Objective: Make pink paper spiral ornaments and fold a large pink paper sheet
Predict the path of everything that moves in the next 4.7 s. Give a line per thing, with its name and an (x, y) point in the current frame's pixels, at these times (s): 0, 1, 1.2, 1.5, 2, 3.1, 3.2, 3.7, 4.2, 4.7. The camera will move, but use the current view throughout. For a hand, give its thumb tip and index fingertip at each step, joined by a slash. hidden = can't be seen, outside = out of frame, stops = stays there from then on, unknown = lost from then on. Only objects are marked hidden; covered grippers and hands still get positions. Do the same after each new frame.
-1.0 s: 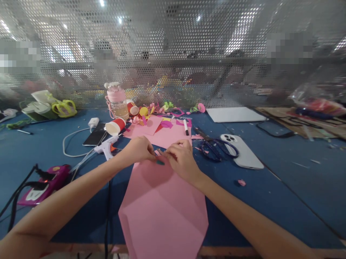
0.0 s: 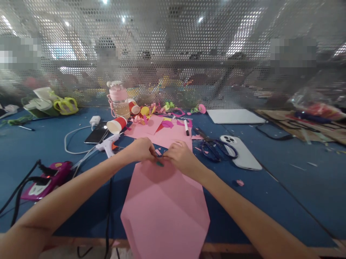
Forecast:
large pink paper sheet: (165, 210) (165, 199) (165, 199) (166, 197) stops
left hand: (160, 162)/(156, 162) (159, 159)/(156, 150) (162, 156)/(159, 143) (184, 193)/(184, 176) (186, 203)/(192, 197) (185, 202)/(193, 198) (185, 203)/(193, 199) (186, 205)/(195, 200) stops
right hand: (161, 157)/(162, 160) (184, 136)/(177, 141) (195, 133)/(188, 133) (177, 148)/(168, 135) (151, 163)/(152, 144) (150, 170)/(154, 147) (151, 173)/(154, 149) (150, 172)/(153, 148) stops

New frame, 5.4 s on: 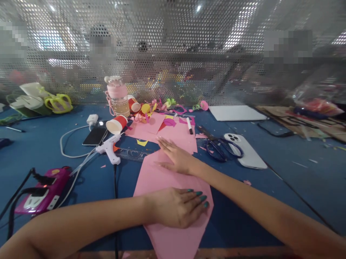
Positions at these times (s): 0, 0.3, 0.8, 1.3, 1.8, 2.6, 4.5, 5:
large pink paper sheet: (173, 201) (173, 203) (173, 202) (173, 203) (173, 202) (175, 201) (154, 228) (160, 207)
left hand: (196, 211)/(206, 204) (196, 211)/(204, 205) (196, 211)/(206, 203) (197, 211)/(204, 204) (196, 210)/(205, 204) (196, 209)/(203, 204) (156, 175)/(161, 179) unknown
right hand: (157, 166)/(156, 141) (162, 176)/(159, 149) (158, 168)/(158, 142) (162, 172)/(162, 144) (168, 172)/(159, 151) (183, 145)/(177, 148) (124, 149)/(128, 142) (109, 157)/(112, 152)

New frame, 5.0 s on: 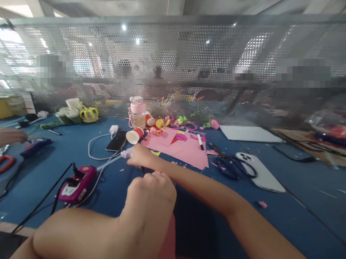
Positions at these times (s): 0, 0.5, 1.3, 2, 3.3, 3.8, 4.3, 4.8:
large pink paper sheet: (177, 203) (181, 187) (183, 208) (187, 209) (184, 206) stops
white hot glue gun: (127, 153) (217, 135) (224, 145) (217, 153) (207, 163) stops
right hand: (130, 160)/(132, 156) (217, 134)/(214, 138) (213, 144)/(210, 151) (208, 155)/(210, 165) (200, 165)/(206, 173) (199, 163)/(204, 173) (199, 164)/(203, 174) (198, 164)/(201, 170)

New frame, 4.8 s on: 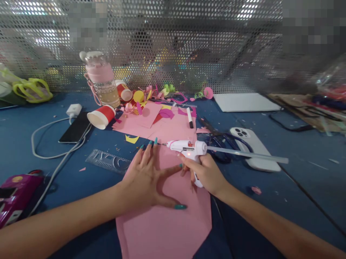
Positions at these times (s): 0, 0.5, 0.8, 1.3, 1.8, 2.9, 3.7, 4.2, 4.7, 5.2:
large pink paper sheet: (164, 202) (164, 202) (164, 202) (164, 202) (164, 202) (152, 201) (149, 206) (149, 206) (149, 208) (151, 203)
white hot glue gun: (189, 150) (192, 151) (200, 149) (159, 139) hidden (97, 145) stops
left hand: (182, 210)/(177, 164) (181, 211)/(177, 164) (183, 210)/(177, 162) (114, 207)/(126, 197) (51, 153)/(63, 151) (149, 232)/(141, 208) (141, 140)/(142, 134) (146, 135)/(147, 138) (156, 166)/(156, 158) (155, 167)/(157, 145)
right hand: (180, 157)/(184, 163) (181, 156)/(182, 159) (187, 155)/(194, 166) (157, 158)/(160, 150) unknown

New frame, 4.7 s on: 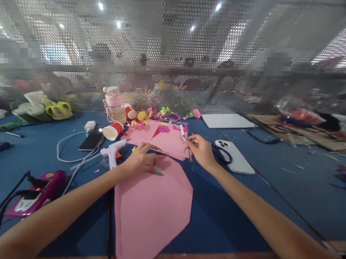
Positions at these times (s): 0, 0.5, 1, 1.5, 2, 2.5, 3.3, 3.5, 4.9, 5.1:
large pink paper sheet: (152, 204) (154, 200) (155, 202) (155, 209) (157, 210) (158, 211) (159, 212) (158, 213) stops
left hand: (157, 168)/(158, 162) (156, 169)/(158, 153) (157, 160)/(160, 151) (154, 158)/(155, 154) (157, 162)/(152, 152) (154, 165)/(154, 153) (156, 169)/(163, 156) (160, 162)/(163, 157) (163, 167)/(164, 165) (163, 167)/(165, 165)
right hand: (185, 139)/(187, 143) (180, 145)/(180, 147) (178, 146)/(179, 152) (179, 148)/(181, 154) (177, 156)/(181, 164) (188, 156)/(197, 162) (179, 159)/(183, 166) (176, 161)/(176, 167) (172, 163)/(174, 167) (172, 163)/(174, 168)

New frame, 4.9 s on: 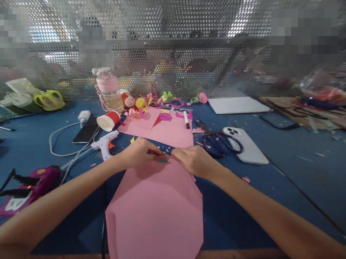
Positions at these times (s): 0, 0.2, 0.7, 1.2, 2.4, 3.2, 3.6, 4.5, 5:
left hand: (163, 160)/(164, 157) (163, 160)/(165, 157) (158, 163)/(165, 156) (158, 160)/(162, 156) (157, 160)/(163, 156) (139, 119)/(136, 130) (147, 133)/(152, 124) (153, 151)/(157, 153) (155, 156)/(153, 156)
right hand: (173, 154)/(175, 159) (173, 155)/(175, 160) (173, 155)/(175, 159) (173, 152)/(174, 157) (173, 152)/(173, 156) (173, 148)/(174, 151) (171, 148)/(173, 151) (167, 151)/(169, 156) (166, 153)/(169, 157)

